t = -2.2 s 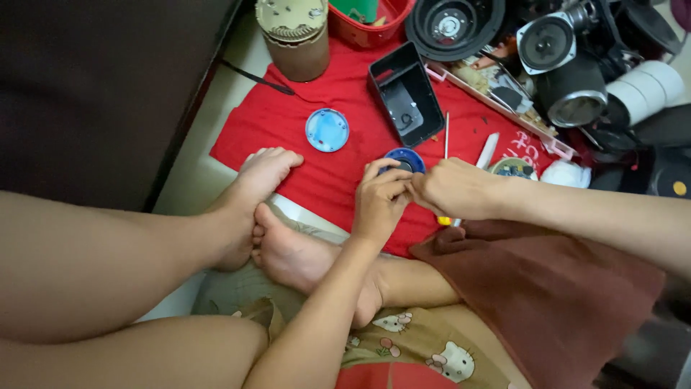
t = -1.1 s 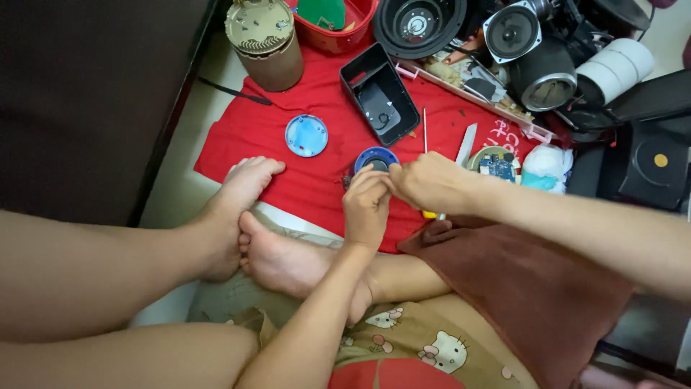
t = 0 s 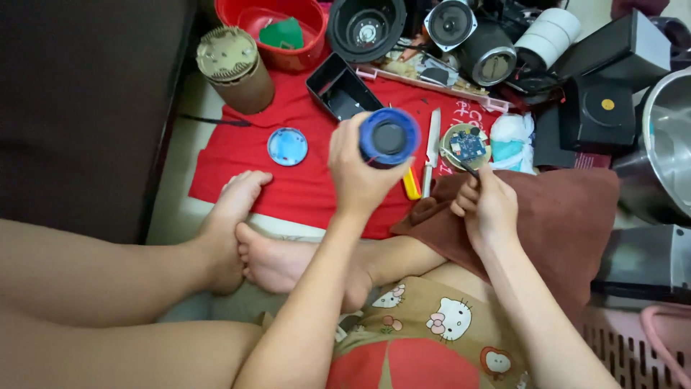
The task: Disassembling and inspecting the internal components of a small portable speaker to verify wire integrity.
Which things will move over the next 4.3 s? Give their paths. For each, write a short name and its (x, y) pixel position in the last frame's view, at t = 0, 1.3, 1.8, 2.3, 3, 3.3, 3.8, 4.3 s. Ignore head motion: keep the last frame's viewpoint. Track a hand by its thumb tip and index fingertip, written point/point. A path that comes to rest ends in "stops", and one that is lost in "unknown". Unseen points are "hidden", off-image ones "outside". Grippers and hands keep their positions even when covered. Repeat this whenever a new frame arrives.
blue cylindrical portable speaker: (389, 138) (478, 151) (470, 151) (470, 155) (467, 157) (466, 155) (372, 180) (356, 178)
small black precision screwdriver: (464, 165) (489, 180) (482, 180) hidden hidden hidden (424, 172) (395, 168)
left hand: (419, 153)/(401, 124) (501, 171)/(471, 118) (494, 171)/(464, 120) (491, 176)/(466, 124) (485, 180)/(465, 126) (487, 174)/(463, 124) (385, 201)/(362, 165) (373, 201)/(346, 164)
right hand: (458, 173)/(454, 194) (490, 166)/(485, 183) (488, 164)/(481, 183) (473, 161)/(477, 182) (471, 163)/(471, 185) (472, 165)/(471, 186) (444, 176)/(436, 193) (411, 165)/(415, 171)

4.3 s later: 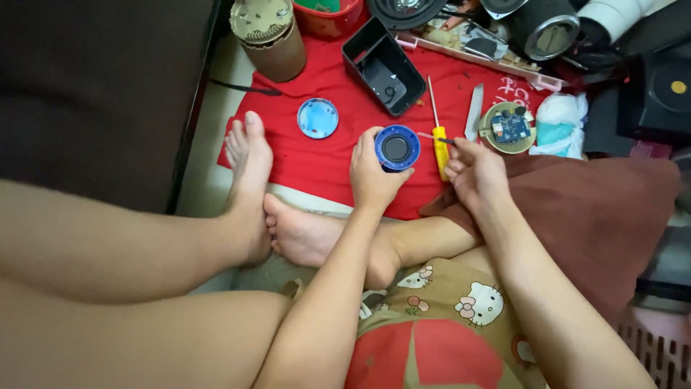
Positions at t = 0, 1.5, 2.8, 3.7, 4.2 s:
blue cylindrical portable speaker: (396, 148) (395, 148) (396, 144) (401, 127) (402, 125)
small black precision screwdriver: (438, 138) (443, 166) (414, 167) stops
round green circuit board with battery: hidden hidden (387, 180) (430, 133) (427, 134)
left hand: (411, 173)/(386, 132) (410, 175)/(377, 131) (405, 164)/(369, 161) (330, 159)/(318, 160) (321, 194)/(319, 203)
right hand: (456, 136)/(460, 143) (459, 141)/(453, 151) (430, 166)/(429, 163) (439, 141)/(442, 139) (439, 141)/(438, 137)

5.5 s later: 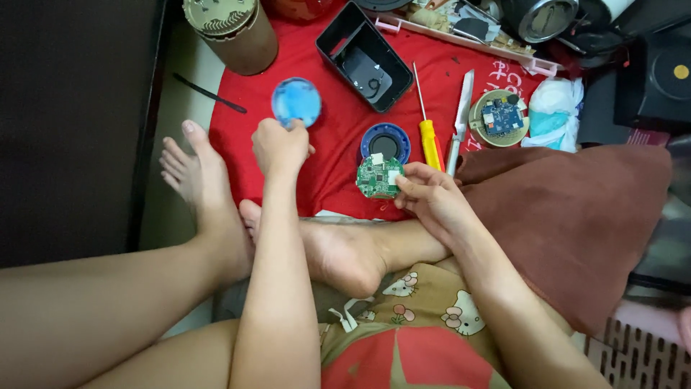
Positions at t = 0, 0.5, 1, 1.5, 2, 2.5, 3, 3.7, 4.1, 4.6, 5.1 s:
blue cylindrical portable speaker: (384, 144) (384, 144) (392, 149) (388, 146) (275, 121) (247, 110) (268, 114) (239, 119) (265, 97) (370, 156) (371, 159)
round green circuit board with battery: (380, 177) (381, 181) (389, 181) (383, 180) (311, 180) (325, 165) (336, 173) (329, 164) (287, 177) (303, 175) (319, 172)
round light blue speaker cover: (296, 103) (382, 80) stops
left hand: (293, 124)/(297, 139) (369, 95)/(370, 126) (381, 141)/(370, 140) (363, 130)/(367, 137) (287, 127)/(283, 118) (271, 117)/(274, 94) (289, 117)/(297, 98) (271, 112)/(273, 96) (265, 129)/(250, 120) (353, 138)/(345, 139) (361, 142)/(348, 145)
right hand: (399, 177)/(395, 174) (399, 183)/(394, 178) (400, 183)/(399, 180) (396, 196)/(393, 181) (412, 182)/(406, 181) (408, 187)/(399, 188) (403, 190)/(394, 189) (401, 192)/(392, 190) (418, 182)/(410, 179) (464, 168)/(454, 159) (457, 187)/(462, 164)

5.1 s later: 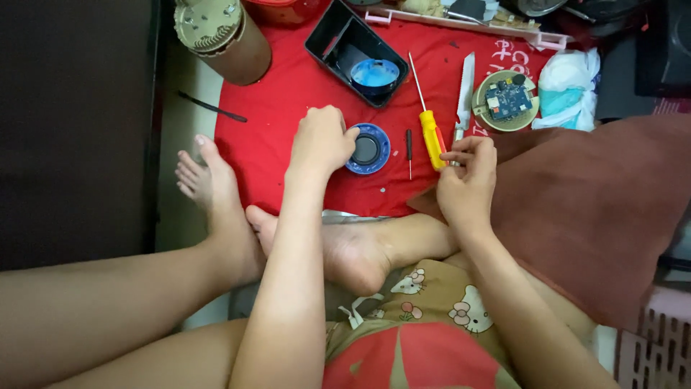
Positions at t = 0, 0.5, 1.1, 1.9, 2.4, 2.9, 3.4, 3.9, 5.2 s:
round green circuit board with battery: (314, 163) (329, 158) stops
yellow and red screwdriver: (430, 130) (430, 130) (430, 130) (447, 114) (395, 123) (360, 110) (437, 119) (416, 151) (416, 151)
left hand: (355, 133)/(343, 137) (343, 102)/(333, 126) (338, 108)/(332, 129) (356, 158)/(356, 128) (357, 157)/(358, 128) (358, 155)/(359, 125) (358, 153)/(358, 122) (351, 154)/(355, 124) (475, 150)/(458, 141)
right hand: (455, 173)/(458, 148) (438, 171)/(432, 156) (431, 164)/(430, 156) (456, 106)/(479, 107) (401, 118)/(431, 112) (405, 97)/(429, 95) (467, 120)/(479, 114) (455, 169)/(470, 164) (426, 232)/(438, 235)

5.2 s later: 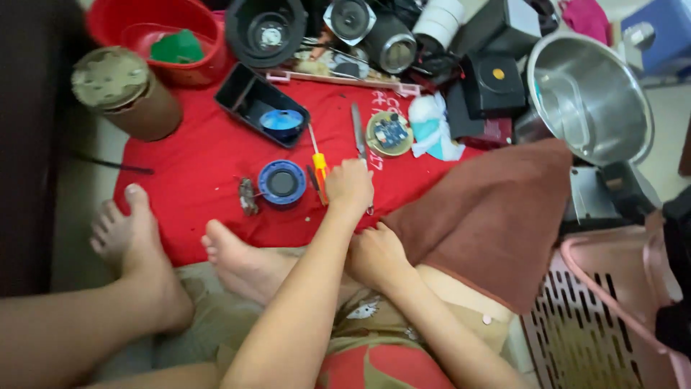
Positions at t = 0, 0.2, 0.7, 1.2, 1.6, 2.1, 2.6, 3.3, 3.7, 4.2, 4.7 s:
silver serrated knife: (360, 146) (361, 146) (360, 136) (354, 131) (342, 127) (328, 155) stops
square blue circuit board: (391, 133) (391, 133) (391, 133) (386, 120) (409, 103) (394, 133) (381, 123) (375, 138) (375, 134) (373, 135) (396, 134)
left hand: (368, 177)/(355, 173) (364, 183)/(352, 182) (346, 157)/(355, 171) (352, 170)/(340, 176) (356, 180)/(335, 170) (365, 108)/(366, 110) (351, 116)/(346, 109) (357, 129)/(354, 123) (354, 129)/(349, 119) (344, 113)/(350, 117) (286, 147)/(282, 144)
right hand: (346, 251)/(357, 253) (342, 254)/(349, 254) (348, 235)/(348, 229) (379, 138)/(405, 116) (403, 104)/(419, 101) (424, 112)/(392, 126) (380, 127)/(390, 144) (391, 145)/(378, 114) (403, 128)/(397, 119) (394, 132)/(396, 126) (404, 133)/(409, 136)

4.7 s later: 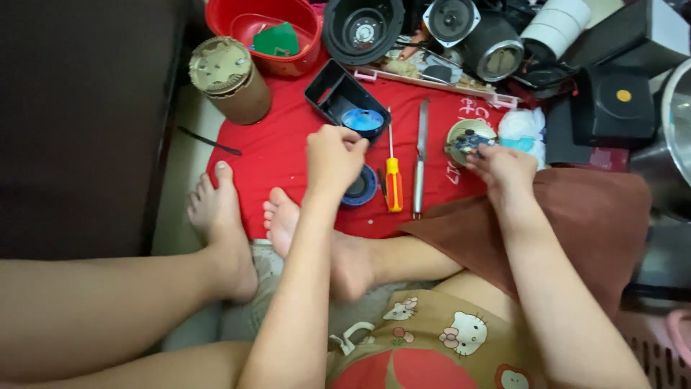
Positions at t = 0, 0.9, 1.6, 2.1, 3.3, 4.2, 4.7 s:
small black precision screwdriver: (387, 178) (387, 178) (394, 168) (400, 161) (369, 178) hidden hidden
left hand: (363, 147)/(359, 143) (312, 168)/(322, 150) (312, 165)/(321, 149) (315, 171)/(323, 158) (316, 172)/(322, 161) (345, 166)/(344, 167) (349, 169)/(346, 170)
right hand: (484, 146)/(489, 150) (414, 167)/(413, 164) (389, 167)/(393, 165) (395, 167)/(400, 161) (377, 185)/(384, 178) (382, 196)/(381, 183) (375, 186)/(380, 181)

